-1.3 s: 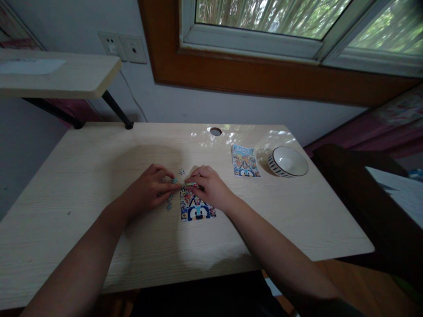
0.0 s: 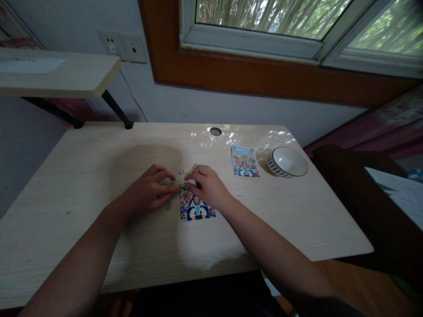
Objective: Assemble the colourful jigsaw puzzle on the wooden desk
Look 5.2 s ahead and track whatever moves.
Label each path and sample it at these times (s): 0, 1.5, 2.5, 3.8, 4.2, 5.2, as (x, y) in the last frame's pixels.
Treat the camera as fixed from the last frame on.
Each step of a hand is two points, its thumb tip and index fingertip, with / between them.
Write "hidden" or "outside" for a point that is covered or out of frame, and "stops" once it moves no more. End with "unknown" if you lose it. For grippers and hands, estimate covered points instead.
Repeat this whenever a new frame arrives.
left hand: (172, 193)/(182, 191) (171, 191)/(181, 187) (155, 167)/(161, 160) (163, 174)/(169, 168) stops
right hand: (187, 185)/(185, 180) (208, 164)/(201, 161) (220, 165)/(218, 151) (216, 170)/(209, 158) (214, 172)/(205, 159) (213, 172)/(203, 160)

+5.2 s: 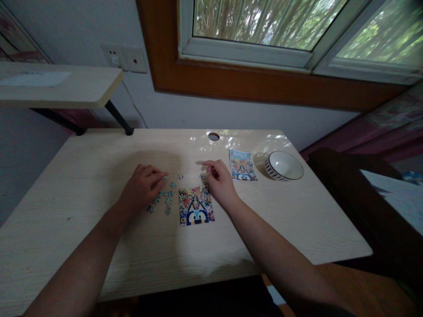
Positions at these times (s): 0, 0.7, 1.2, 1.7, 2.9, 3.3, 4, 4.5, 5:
small blue and white jigsaw piece: (180, 177) (180, 177) (181, 183) stops
left hand: (163, 179)/(169, 174) (171, 187)/(182, 177) (171, 189)/(181, 181) (171, 190)/(183, 186) (170, 191)/(183, 187) (170, 194)/(181, 193) stops
right hand: (211, 176)/(201, 165) (209, 177)/(200, 167) (207, 177)/(196, 169) (204, 180)/(192, 174) (200, 183)/(189, 178) (189, 185)/(185, 182) (183, 187)/(180, 182) (189, 182)/(181, 178) (190, 180)/(182, 175)

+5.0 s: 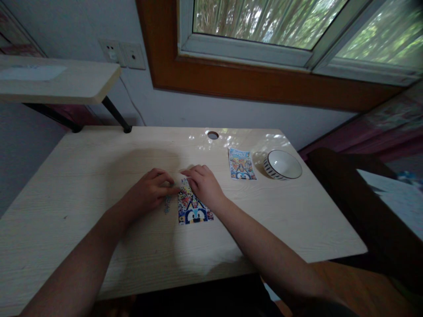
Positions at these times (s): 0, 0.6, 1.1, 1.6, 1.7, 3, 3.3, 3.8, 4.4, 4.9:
left hand: (166, 191)/(181, 191) (168, 191)/(180, 191) (168, 191)/(181, 191) (168, 191)/(181, 191) (168, 191)/(181, 191) (167, 191)/(180, 189) (166, 187)/(177, 182) (167, 188)/(179, 185) (168, 189)/(179, 185) (168, 193)/(179, 192)
right hand: (189, 178)/(180, 173) (185, 183)/(179, 179) (183, 184)/(180, 179) (184, 183)/(180, 178) (184, 184)/(180, 179) (185, 187)/(179, 181) (185, 185)/(180, 179) (184, 186)/(180, 180) (183, 187)/(180, 181) (184, 187)/(178, 184)

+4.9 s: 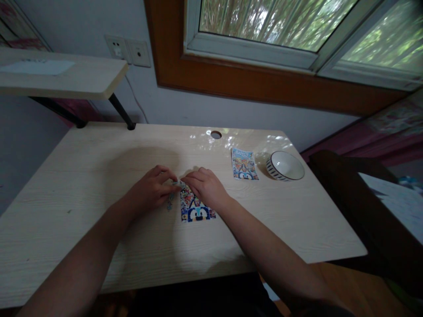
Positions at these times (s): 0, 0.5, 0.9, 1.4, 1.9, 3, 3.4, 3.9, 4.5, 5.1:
right hand: (187, 185)/(181, 182) (190, 186)/(182, 187) (203, 174)/(192, 170) (211, 167)/(204, 161) (214, 164)/(207, 160) (212, 165)/(206, 160) (210, 166)/(204, 161) (208, 169)/(200, 164) stops

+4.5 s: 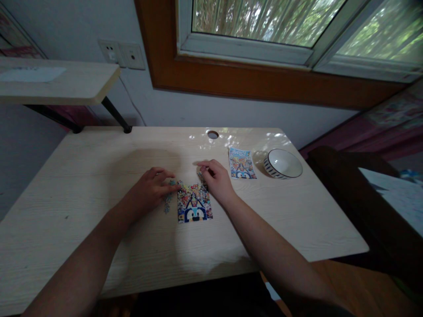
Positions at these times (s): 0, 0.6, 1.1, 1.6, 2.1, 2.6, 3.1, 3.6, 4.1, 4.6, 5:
left hand: (165, 189)/(181, 188) (166, 190)/(181, 188) (155, 181)/(171, 176) (142, 169)/(154, 163) (154, 178)/(157, 175) (156, 186)/(156, 182) (152, 184)/(153, 183) (155, 185)/(154, 184) (157, 185)/(155, 180) (148, 189)/(149, 188) (146, 197)/(149, 191)
right hand: (204, 170)/(196, 165) (203, 170)/(196, 166) (204, 170)/(196, 166) (205, 171)/(196, 166) (205, 171)/(197, 167) (204, 170)/(196, 167) (204, 171)/(196, 167) (204, 171)/(196, 167) (210, 166)/(204, 159) stops

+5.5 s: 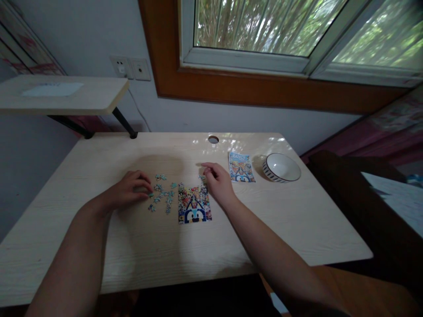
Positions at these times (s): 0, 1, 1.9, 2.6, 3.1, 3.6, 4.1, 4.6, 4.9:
small turquoise patterned jigsaw piece: (151, 195) (153, 191) (175, 176) (189, 180) (198, 173) (198, 175) (201, 174) stops
left hand: (149, 196)/(151, 194) (154, 192)/(152, 191) (174, 175)/(170, 171) (188, 178)/(184, 175) (175, 171)/(177, 170) (176, 189)/(184, 186) (176, 198)/(188, 192) stops
right hand: (208, 170)/(200, 165) (205, 172)/(198, 167) (202, 174)/(194, 172) (191, 184)/(187, 178) (199, 177)/(196, 171) (200, 178)/(196, 175) (205, 177)/(201, 174) (206, 178)/(202, 172) (210, 175)/(204, 171)

